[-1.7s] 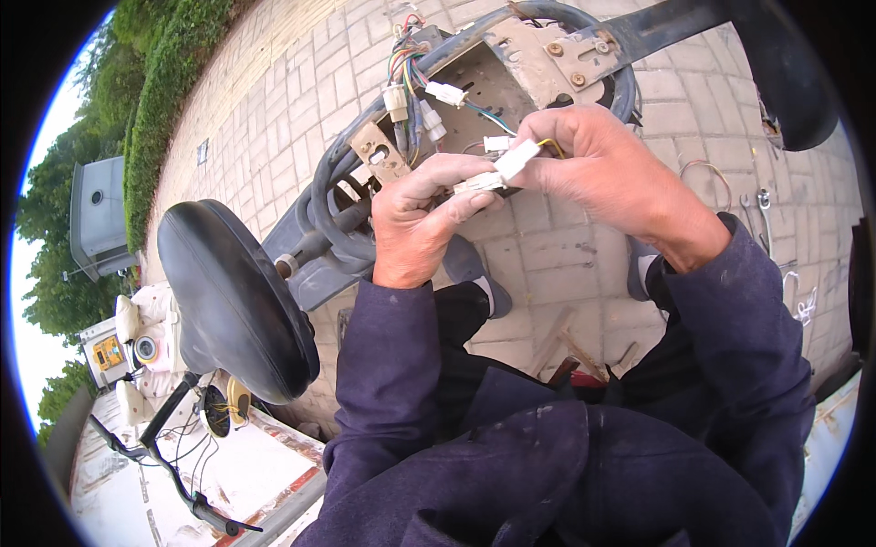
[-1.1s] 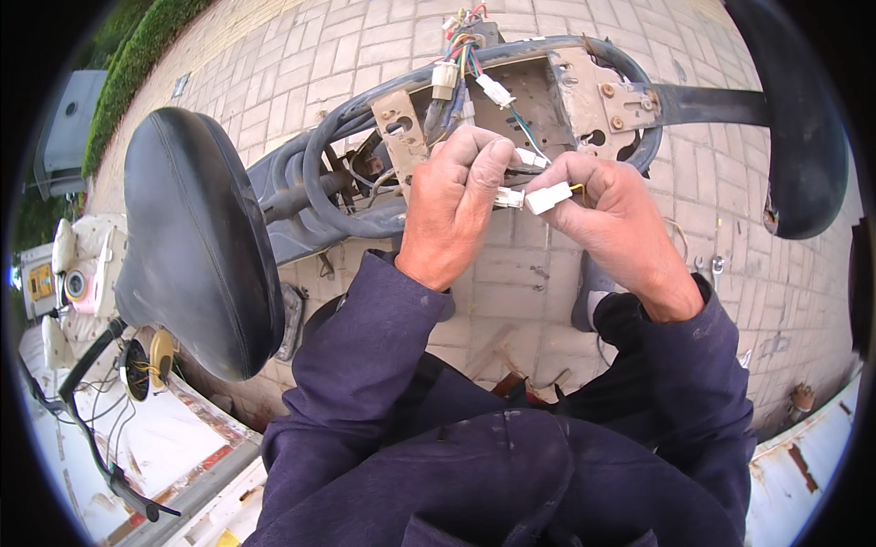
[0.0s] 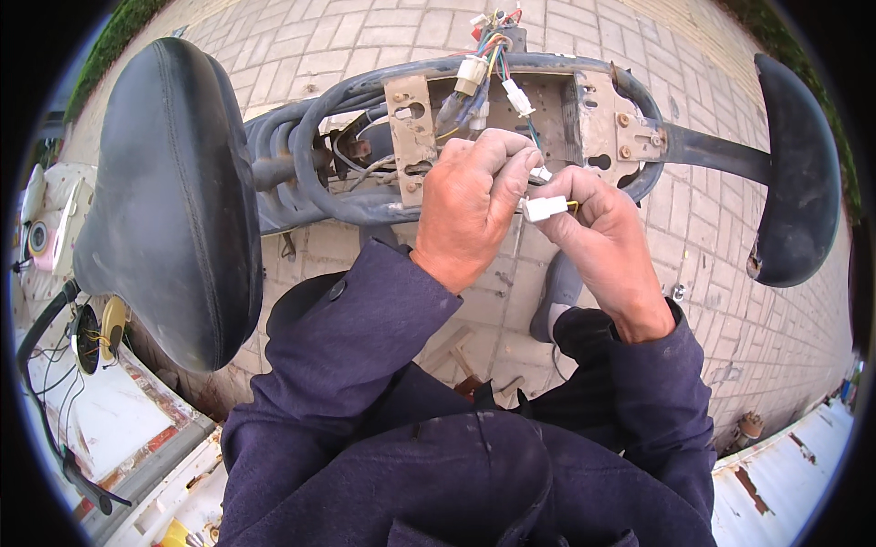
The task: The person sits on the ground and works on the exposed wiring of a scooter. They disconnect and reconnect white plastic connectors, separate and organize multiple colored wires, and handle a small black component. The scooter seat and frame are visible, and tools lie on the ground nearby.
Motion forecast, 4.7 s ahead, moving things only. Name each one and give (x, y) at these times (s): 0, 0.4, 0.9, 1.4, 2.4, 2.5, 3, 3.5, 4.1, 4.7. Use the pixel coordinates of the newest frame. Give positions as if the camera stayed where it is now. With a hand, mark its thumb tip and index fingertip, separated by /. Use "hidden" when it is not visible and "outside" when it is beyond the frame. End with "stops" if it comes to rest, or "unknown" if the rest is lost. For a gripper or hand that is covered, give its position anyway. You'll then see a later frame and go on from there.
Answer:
white connector with yellow wire: (545, 208) (556, 178) (557, 180) (545, 182) (517, 238) (534, 220) (548, 331) (521, 326) (607, 192) (537, 173)
white connector with red wire: (521, 205) (523, 190) (519, 195) (504, 192) hidden hidden (487, 250) (488, 258) (472, 253) (442, 230)
small amber connector: hidden hidden hidden hidden hidden hidden hidden (489, 208) (458, 198) hidden
left hand: (531, 161)/(528, 156) (525, 140)/(523, 146) (513, 199)/(524, 168) (508, 200)/(513, 163) (518, 140)/(522, 178) (519, 119)/(521, 159) (486, 218)/(484, 204) (474, 211)/(482, 193) (469, 206)/(473, 185) (450, 193)/(473, 149)
right hand: (537, 212)/(536, 213) (542, 195)/(537, 191) (543, 200)/(528, 191) (541, 197)/(528, 198) (526, 218)/(532, 208) (533, 207)/(534, 191) (552, 332)/(537, 316) (540, 316)/(534, 299) (592, 173)/(590, 152) (534, 174)/(528, 157)

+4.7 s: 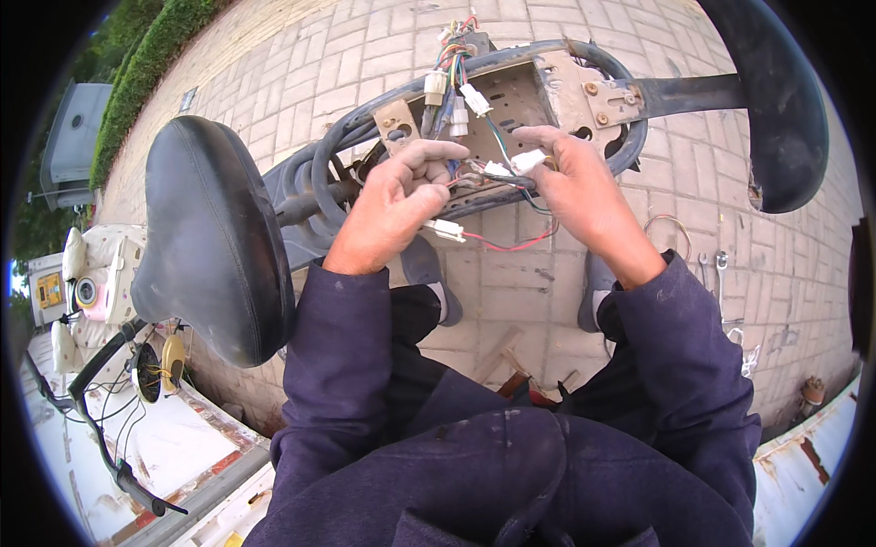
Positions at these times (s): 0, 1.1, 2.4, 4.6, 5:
white connector with yellow wire: (528, 161) (515, 161) (624, 127) (596, 93) (606, 89)
white connector with red wire: (446, 230) (436, 247) (463, 243) (494, 213) (494, 213)
small amber connector: hidden (420, 202) (449, 207) (474, 190) (474, 190)
left hand: (444, 196)/(461, 153) (429, 216)/(439, 203) (456, 216)/(453, 203) (468, 119)/(484, 113) (477, 121)/(485, 115)
right hand: (523, 163)/(519, 149) (525, 167)/(503, 152) (569, 134)/(566, 141) (617, 97)/(579, 104) (626, 104)/(597, 111)

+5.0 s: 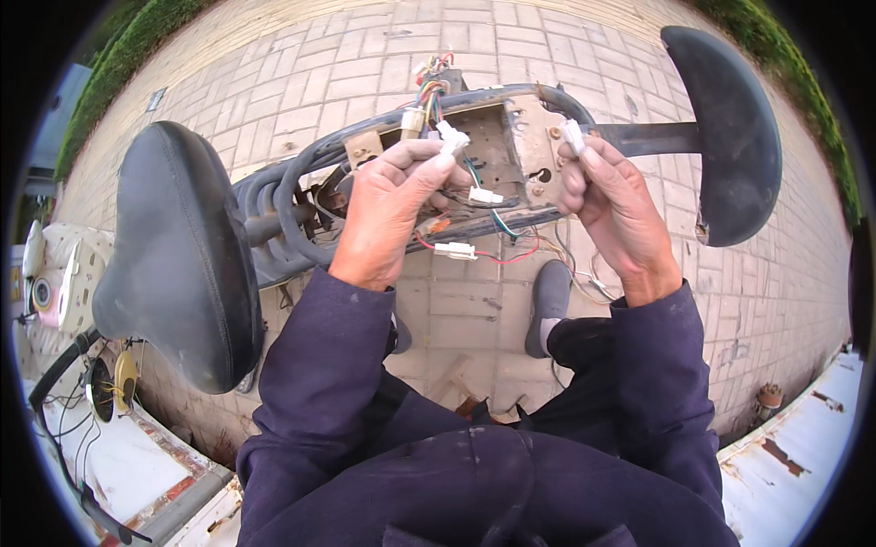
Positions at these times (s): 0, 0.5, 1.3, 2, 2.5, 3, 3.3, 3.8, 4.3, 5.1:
white connector with yellow wire: (572, 135) (529, 177) (509, 186) (503, 190) (503, 191) (503, 193) (498, 196) (501, 205) stops
small white plug: (450, 146) (476, 170) (482, 187) (479, 187) (480, 190) (480, 191) (477, 197) (479, 205) (485, 208) (483, 212)
left hand: (448, 160)/(454, 153) (470, 182)/(471, 172) (479, 201)/(482, 187) (474, 199)/(478, 184) (474, 200)/(479, 184) (474, 202)/(479, 189) (471, 203)/(477, 190) (477, 213)/(480, 203) (477, 216)/(482, 202) (475, 222)/(484, 204)
right hand: (589, 151)/(561, 155) (541, 192)/(538, 181) (531, 199)/(532, 181) (529, 205)/(528, 189) (526, 205)/(529, 188) (524, 208)/(524, 192) (523, 208)/(523, 190) (523, 220)/(517, 201) (524, 213)/(515, 201) (520, 209)/(509, 202)

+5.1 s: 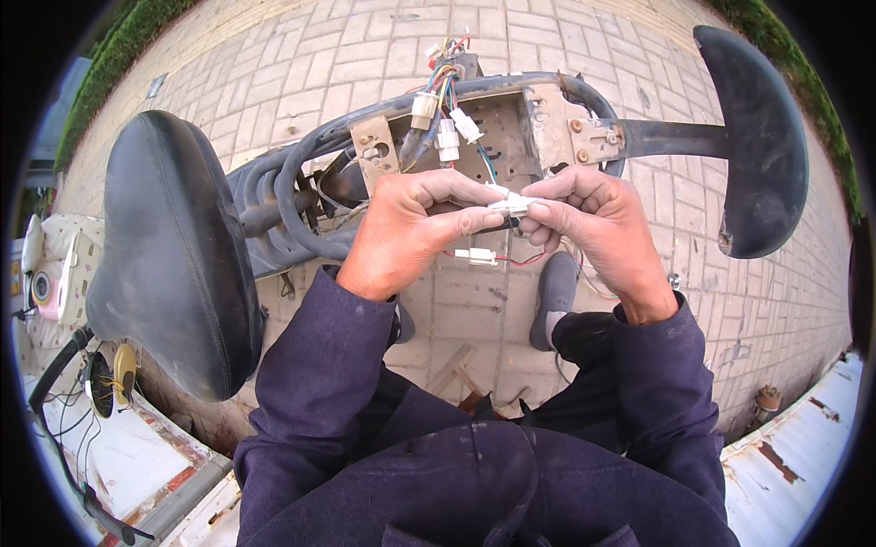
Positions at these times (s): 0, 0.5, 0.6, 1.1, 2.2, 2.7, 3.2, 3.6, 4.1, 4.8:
white connector with yellow wire: (520, 205) (520, 202) (519, 204) (521, 210) (517, 187) (511, 196) (516, 184) (507, 189) (527, 192) (501, 246)
small white plug: (498, 206) (497, 204) (496, 205) (498, 217) (493, 188) (489, 194) (497, 182) (490, 187) (511, 190) (494, 263)
bunch of long colored wires: (589, 276) (589, 276) (589, 276) hidden hidden hidden hidden hidden (608, 261) (526, 350)
left hand: (491, 218)/(499, 198) (482, 218)/(492, 198) (482, 217)/(489, 200) (486, 227)/(493, 210) (483, 189)/(490, 187) (481, 194)/(491, 193) (486, 189)/(496, 184) (484, 189)/(490, 183) (490, 190)/(491, 168) (514, 302)/(538, 275)
right hand: (539, 205)/(527, 197) (543, 201)/(532, 196) (542, 200)/(531, 195) (539, 204)/(529, 202) (532, 196)/(527, 180) (525, 206)/(530, 191) (527, 197)/(531, 193) (521, 191)/(523, 189) (582, 263)/(589, 234) (522, 351)/(529, 335)

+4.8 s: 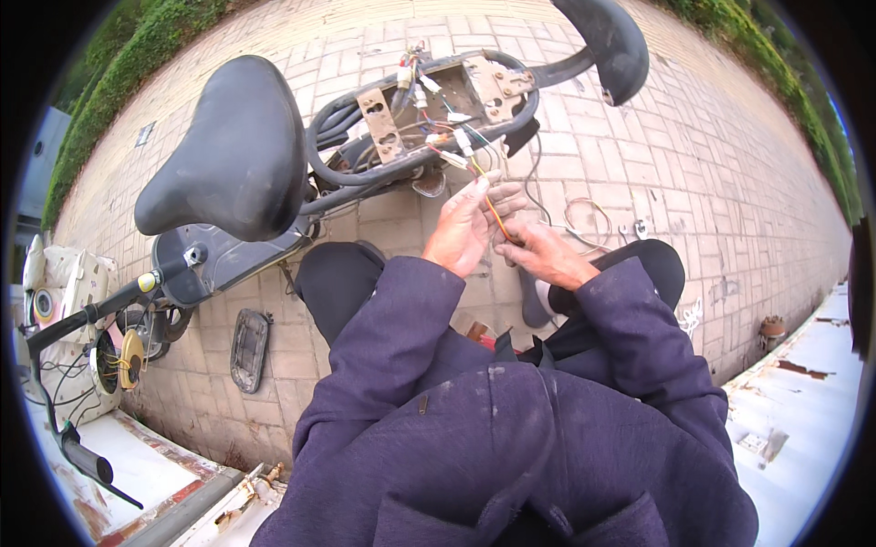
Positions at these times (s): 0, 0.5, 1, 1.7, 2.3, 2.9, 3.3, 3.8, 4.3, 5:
white connector with yellow wire: (464, 145) (421, 147) hidden hidden (481, 113) stops
small white plug: (458, 134) (421, 136) hidden hidden hidden hidden hidden (472, 110) stops
bunch of long colored wires: (504, 230) (538, 207) (618, 172) (585, 217) (513, 243) (706, 155) (700, 178) (547, 213) (554, 176) (522, 222)
left hand: (483, 183)/(498, 174) (415, 179)/(433, 165) (621, 149)/(625, 125) (537, 297)/(525, 290) (506, 309)/(506, 300) (501, 241)/(502, 233) (508, 225)/(508, 218) (653, 247)/(634, 192) (478, 214)/(478, 212) (529, 245)/(523, 230)
right hand: (505, 251)/(508, 241) (629, 218)/(629, 217) (640, 215)/(636, 216) (596, 239)/(588, 240) (497, 260)/(498, 265) (782, 206)/(777, 207) (782, 207)/(783, 204) (626, 210)/(634, 205) (657, 177)/(651, 163) (537, 226)/(534, 220)

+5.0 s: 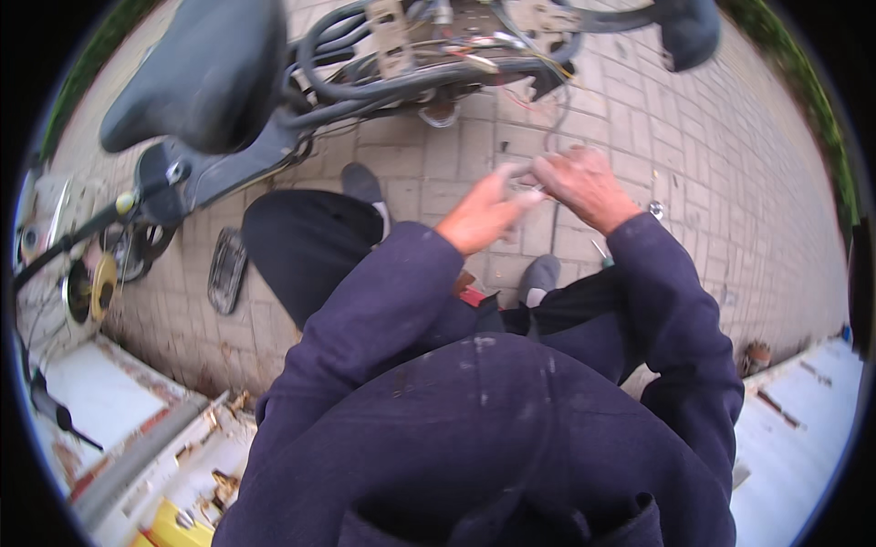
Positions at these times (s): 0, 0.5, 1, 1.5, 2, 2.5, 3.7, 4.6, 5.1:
white connector with red wire: (480, 63) (480, 63) (480, 63) (480, 63) (480, 63) (480, 63) (456, 72) (456, 63) (456, 56)
bunch of long colored wires: (537, 171) (560, 151) (524, 221) (506, 169) (575, 256) (526, 197) (494, 173) (515, 135) (507, 140)
left hand: (541, 199)/(536, 181) (444, 178)/(445, 181) (513, 160)/(522, 191) (438, 139)/(447, 158) (503, 206)/(515, 226) (451, 212)/(468, 221) (472, 157)/(475, 157) (471, 51)/(488, 56) (492, 59)/(498, 68)
right hand: (552, 180)/(550, 172) (662, 136)/(664, 143) (535, 206)/(545, 205) (574, 220)/(570, 213) (638, 222)/(636, 218) (523, 247)/(524, 234) (526, 96)/(515, 86) (548, 66)/(545, 43) (507, 85)/(512, 64)

